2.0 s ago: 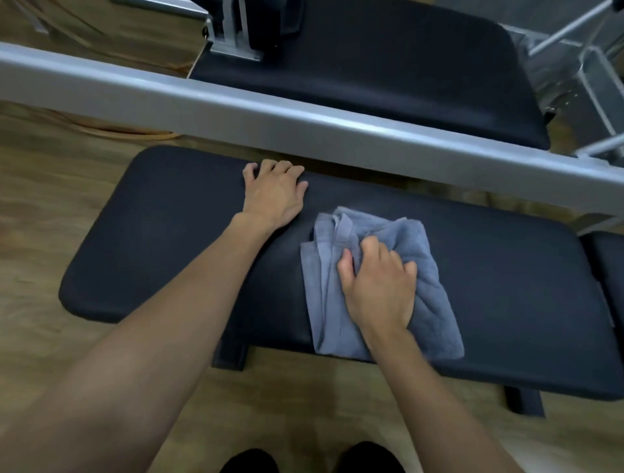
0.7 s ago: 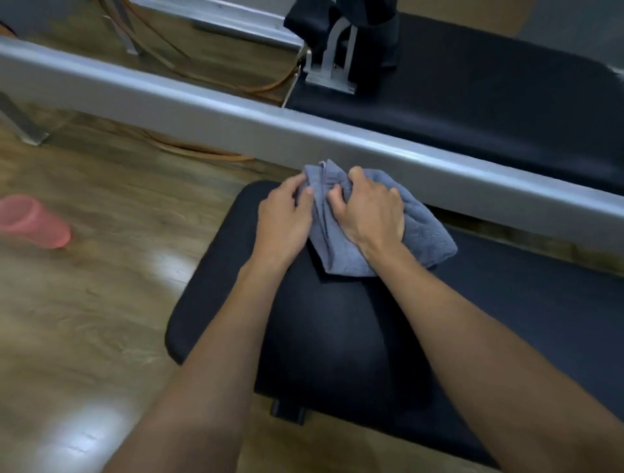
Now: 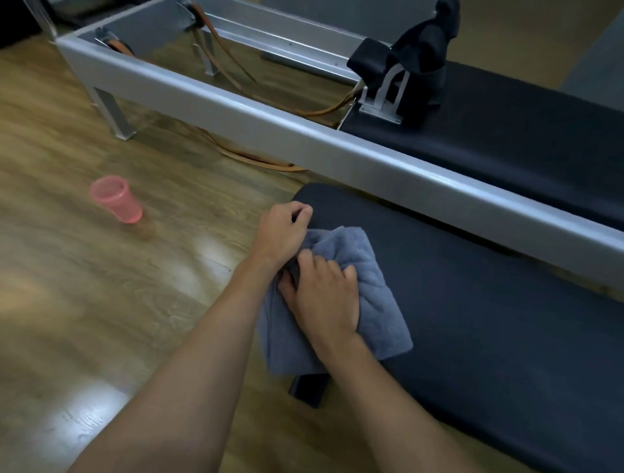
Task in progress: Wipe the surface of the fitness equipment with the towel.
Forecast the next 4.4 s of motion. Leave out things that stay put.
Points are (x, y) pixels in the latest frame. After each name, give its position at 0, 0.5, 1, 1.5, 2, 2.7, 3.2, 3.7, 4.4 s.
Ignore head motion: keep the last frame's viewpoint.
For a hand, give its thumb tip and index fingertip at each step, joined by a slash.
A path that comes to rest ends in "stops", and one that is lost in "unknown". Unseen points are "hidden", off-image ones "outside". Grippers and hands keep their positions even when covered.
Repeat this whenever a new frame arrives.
gray towel: (333, 300) (338, 196) (315, 284) (378, 275) (338, 243) (496, 297) outside outside (332, 315)
left hand: (307, 208)/(310, 212) (276, 172)/(281, 172) (273, 232)/(271, 236) (344, 211)/(350, 202) (328, 202)/(319, 192) (519, 264)/(478, 241) outside outside (330, 282)/(318, 246)
right hand: (289, 266)/(304, 274) (310, 162)/(322, 166) (281, 255)/(286, 259) (361, 245)/(363, 241) (342, 206)/(349, 188) (530, 267)/(522, 248) outside outside (337, 289)/(354, 256)

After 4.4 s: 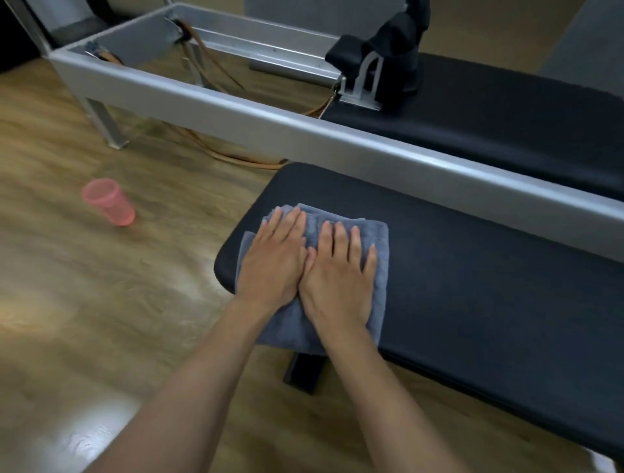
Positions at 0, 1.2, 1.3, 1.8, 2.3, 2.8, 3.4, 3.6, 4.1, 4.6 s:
gray towel: (312, 278) (591, 296) outside outside outside outside outside outside outside outside
left hand: (307, 244)/(297, 216) (617, 265)/(565, 237) outside outside outside outside outside outside outside outside
right hand: (313, 248)/(330, 220) outside/(622, 247) outside outside outside outside outside outside outside outside

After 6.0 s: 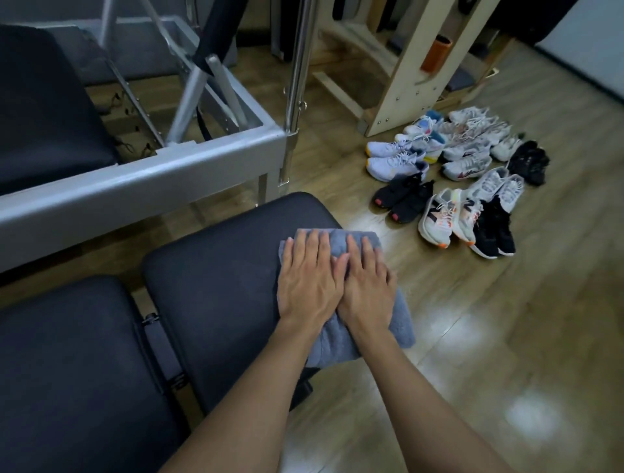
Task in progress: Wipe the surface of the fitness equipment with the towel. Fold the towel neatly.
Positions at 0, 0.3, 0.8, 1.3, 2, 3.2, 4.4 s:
gray towel: (341, 295) (302, 331) (237, 281) (232, 292) (200, 275) hidden hidden
left hand: (338, 255)/(319, 240) (288, 285)/(276, 271) unknown
right hand: (339, 261)/(352, 237) (299, 286)/(312, 266) (231, 265)/(244, 231) (264, 263)/(285, 265) (241, 219)/(231, 233) unknown

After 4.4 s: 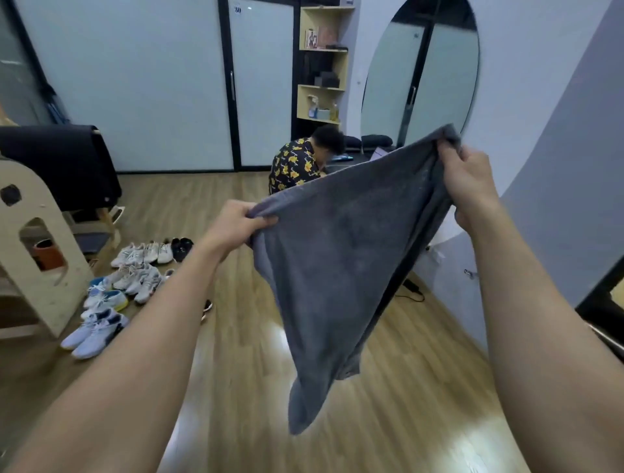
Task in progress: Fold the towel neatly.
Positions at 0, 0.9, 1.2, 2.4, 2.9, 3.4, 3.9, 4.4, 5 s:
gray towel: (343, 258) (365, 366) (391, 322) (365, 290) (361, 280) (364, 247) (346, 266) (366, 307) (424, 294)
left hand: (278, 221)/(275, 227) (324, 331)/(327, 344) (367, 301)/(390, 322) (318, 247)/(321, 259) (277, 205)/(278, 203) (273, 181)/(273, 181) (257, 181)/(259, 172) (372, 242)/(373, 224) (444, 219)/(451, 217)
right hand: (439, 134)/(428, 158) (356, 263)/(346, 264) (404, 199)/(391, 192) (434, 241)/(428, 245) (458, 237)/(462, 237) (495, 199)/(495, 192) (480, 209)/(476, 203) (386, 241)/(387, 247) (480, 264)/(467, 241)

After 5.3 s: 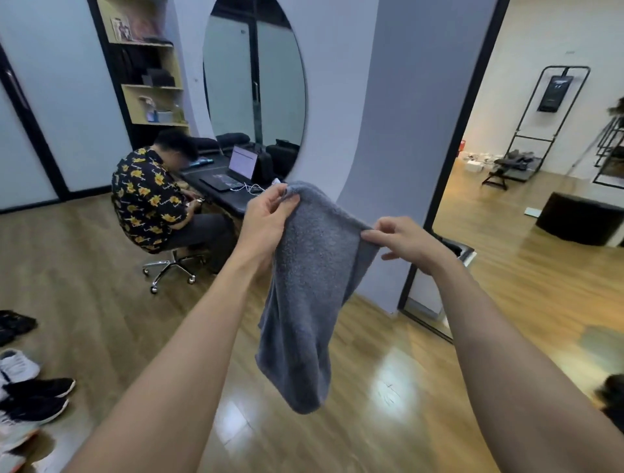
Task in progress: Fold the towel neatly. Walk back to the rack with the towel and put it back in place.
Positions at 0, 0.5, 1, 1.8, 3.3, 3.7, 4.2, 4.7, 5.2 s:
gray towel: (307, 291) (384, 250) (417, 358) (461, 239) (569, 178) (577, 162) (586, 144) (568, 131) (561, 125)
left hand: (296, 196)/(304, 195) (335, 182)/(327, 184) (394, 304)/(404, 297) (420, 207)/(402, 193) (553, 153)/(557, 154) (564, 144)/(566, 146) (575, 129)/(576, 131) (560, 120)/(562, 120) (555, 116)/(555, 118)
right hand: (362, 234)/(372, 243) (447, 183)/(454, 165) (459, 288)/(450, 296) (505, 224)/(505, 211) (599, 167)/(605, 163) (604, 151)/(607, 151) (606, 136)/(609, 135) (583, 125)/(585, 125) (574, 120)/(574, 120)

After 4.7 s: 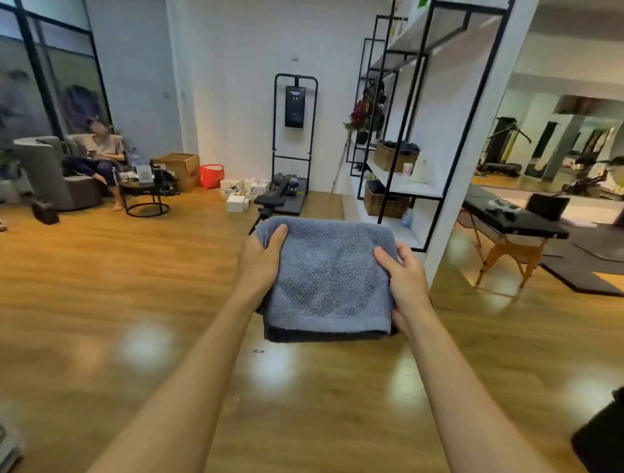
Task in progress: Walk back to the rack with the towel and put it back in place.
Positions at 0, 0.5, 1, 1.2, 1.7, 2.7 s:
gray towel: (329, 279) (304, 183) (306, 161) (316, 162) (347, 177) (402, 231)
left hand: (284, 227)/(292, 228) (285, 160)/(288, 163) (297, 146)/(299, 149) (309, 148)/(310, 151) (346, 165)/(349, 169) (400, 225)/(404, 225)
right hand: (373, 250)/(375, 244) (325, 169)/(325, 168) (321, 152)/(322, 152) (330, 154)/(331, 154) (358, 173)/(360, 173) (407, 231)/(414, 236)

